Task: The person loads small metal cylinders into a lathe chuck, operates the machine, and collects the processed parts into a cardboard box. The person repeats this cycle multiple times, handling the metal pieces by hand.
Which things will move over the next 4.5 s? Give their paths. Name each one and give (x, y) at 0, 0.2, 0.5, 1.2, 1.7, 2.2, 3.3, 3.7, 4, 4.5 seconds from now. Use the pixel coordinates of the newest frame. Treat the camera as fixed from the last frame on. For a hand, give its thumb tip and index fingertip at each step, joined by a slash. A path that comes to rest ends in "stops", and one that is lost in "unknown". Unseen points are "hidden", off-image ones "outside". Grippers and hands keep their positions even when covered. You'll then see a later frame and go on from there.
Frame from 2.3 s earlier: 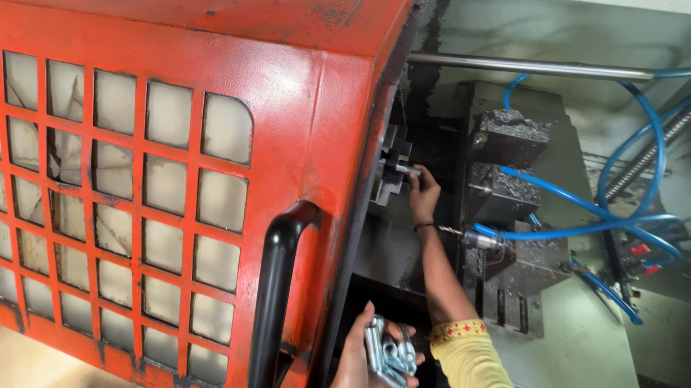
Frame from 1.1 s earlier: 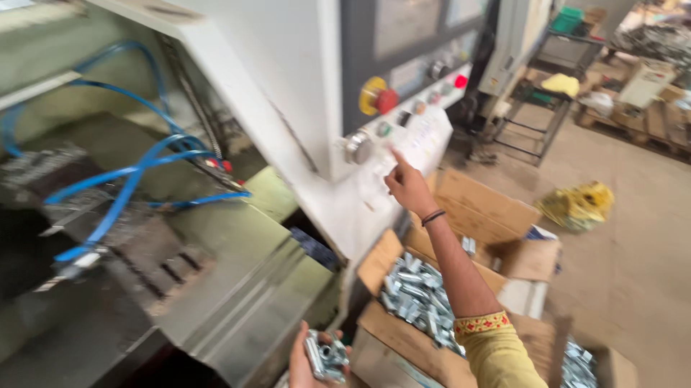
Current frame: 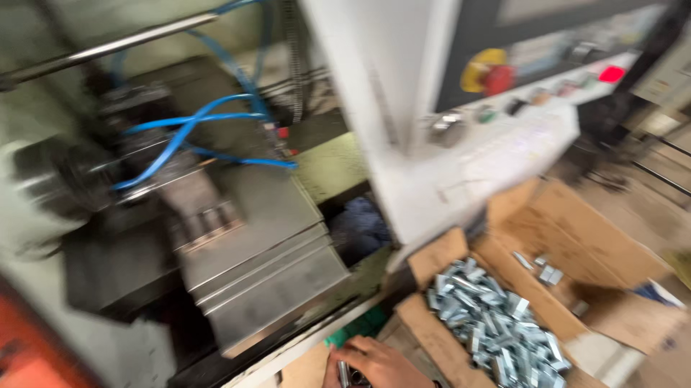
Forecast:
bunch of small metal cylinders: (350, 376) (337, 365) (306, 370) (294, 369) (312, 360) (320, 363) (238, 248) (214, 276) (217, 285) (219, 287)
small silver metal cylinder: hidden hidden hidden (278, 334) (277, 329) (279, 331) (204, 204) (187, 174) (174, 150) (170, 164)
left hand: (331, 333)/(352, 339) (311, 340)/(331, 341) (272, 345)/(294, 350) (280, 345)/(290, 332) (307, 337)/(312, 322) (318, 340)/(320, 323) (235, 228)/(238, 217) (206, 256)/(215, 245) (211, 265)/(221, 256) (213, 266)/(224, 255)
right hand: (354, 377)/(335, 349) outside/(328, 357) (293, 382)/(296, 363) (299, 328)/(297, 307) (295, 328)/(294, 306) (294, 330)/(290, 308) (240, 240)/(229, 219) (186, 161)/(182, 161) (184, 145)/(177, 148) (180, 159)/(176, 152)

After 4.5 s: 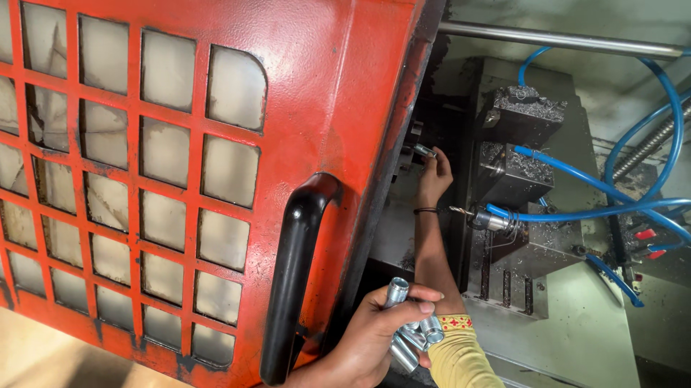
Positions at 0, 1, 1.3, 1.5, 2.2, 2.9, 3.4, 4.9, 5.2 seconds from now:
bunch of small metal cylinders: (412, 329) (415, 333) (414, 331) (418, 325) (420, 363) outside outside outside outside
left hand: (425, 306)/(437, 301) (426, 313)/(434, 306) (426, 311)/(437, 304) (430, 305)/(441, 300) (438, 343)/(449, 339) outside outside (392, 370)/outside (390, 367)/outside
right hand: (432, 150)/(433, 141) (419, 148)/(421, 139) (419, 149)/(421, 139) (420, 146)/(423, 135) outside/(571, 372) outside outside outside outside/(427, 385)

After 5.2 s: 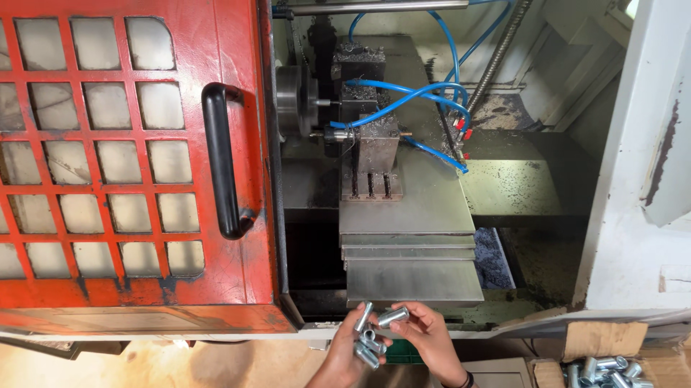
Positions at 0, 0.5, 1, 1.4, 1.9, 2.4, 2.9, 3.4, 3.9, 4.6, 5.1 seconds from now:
bunch of small metal cylinders: (367, 337) (371, 341) (369, 346) (358, 334) (348, 290) (368, 218) (355, 237) (359, 245) (363, 243) (368, 245) (373, 239)
small silver metal cylinder: (393, 316) (396, 313) (396, 320) (393, 314) (410, 283) (366, 180) (335, 107) (330, 124) (325, 121) stops
left hand: (358, 305)/(373, 323) (359, 304)/(374, 319) (354, 311)/(370, 328) (343, 301)/(358, 314) (342, 246)/(356, 269) (354, 176)/(371, 192) (341, 207)/(360, 223) (346, 220)/(366, 238) (351, 219)/(371, 237) (355, 222)/(375, 239) (361, 214)/(380, 230)
right hand: (396, 323)/(392, 308) (402, 315)/(396, 303) (403, 321)/(394, 311) (398, 315)/(392, 305) (412, 291)/(415, 278) (343, 194)/(345, 190) (339, 109)/(336, 104) (338, 127)/(341, 122) (337, 118)/(333, 112) (332, 120)/(331, 120) (329, 120)/(330, 114)

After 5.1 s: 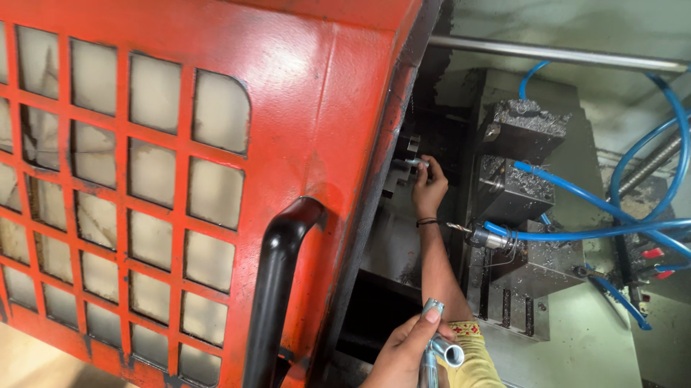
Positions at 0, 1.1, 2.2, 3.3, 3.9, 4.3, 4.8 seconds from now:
bunch of small metal cylinders: (438, 345) (404, 378) outside outside outside outside (400, 386)
left hand: (433, 308)/(449, 333) (420, 334)/(426, 362) outside outside (381, 378)/outside (391, 371)/(400, 381) (424, 348)/(446, 378)
right hand: (420, 161)/(423, 153) outside outside outside outside outside outside/(482, 387)

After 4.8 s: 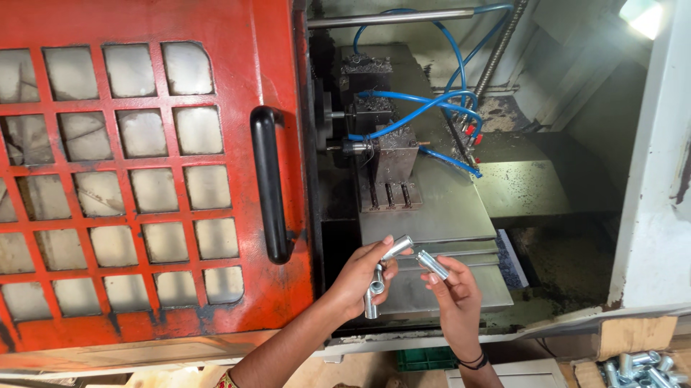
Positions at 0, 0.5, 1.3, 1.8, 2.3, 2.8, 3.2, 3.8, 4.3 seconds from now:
bunch of small metal cylinders: (381, 275) (395, 254) (389, 228) (381, 231) stops
small silver metal cylinder: (432, 265) (438, 227) (352, 183) (342, 131) (351, 150) (344, 127) (344, 133) (333, 132) (333, 132)
left hand: (387, 238)/(409, 255) (404, 217)/(420, 232) (394, 209)/(396, 210) (382, 225)/(384, 225) (385, 231)/(388, 231) stops
right hand: (434, 278)/(439, 259) (445, 237)/(441, 223) (354, 180)/(351, 181) (349, 127)/(343, 127) (358, 148)/(359, 149) (355, 126)/(348, 123) (351, 132)/(352, 129) (337, 127)/(338, 125) (337, 129)/(334, 126)

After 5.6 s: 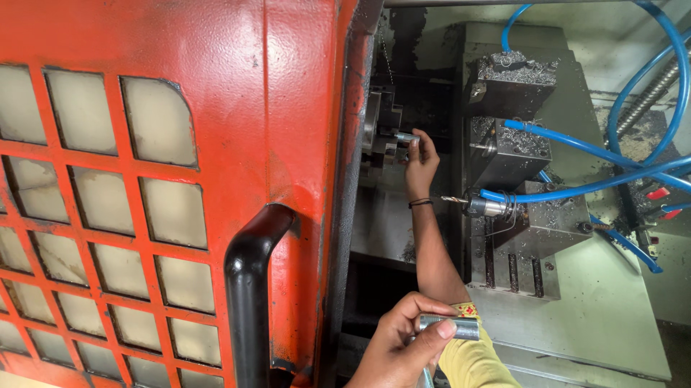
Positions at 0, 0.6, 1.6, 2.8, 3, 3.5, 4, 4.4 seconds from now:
bunch of small metal cylinders: (445, 334) (446, 335) (448, 335) (441, 337) (440, 333) (441, 332) (434, 335) (418, 330)
small silver metal cylinder: (407, 138) (407, 138) (405, 136) (404, 137) (402, 137) (401, 136) (404, 166) (432, 254)
left hand: (448, 326)/(451, 320) (450, 328)/(452, 319) (451, 329)/(454, 321) (446, 331)/(447, 323) (443, 325)/(447, 319) (444, 326)/(447, 320) (440, 319)/(443, 311) (424, 308)/(433, 302)
right hand: (413, 139)/(412, 130) (416, 136)/(413, 127) (416, 133)/(412, 127) (415, 134)/(411, 134) (413, 130)/(405, 132) (409, 129)/(406, 129) (417, 158)/(413, 161) (444, 265)/(441, 259)

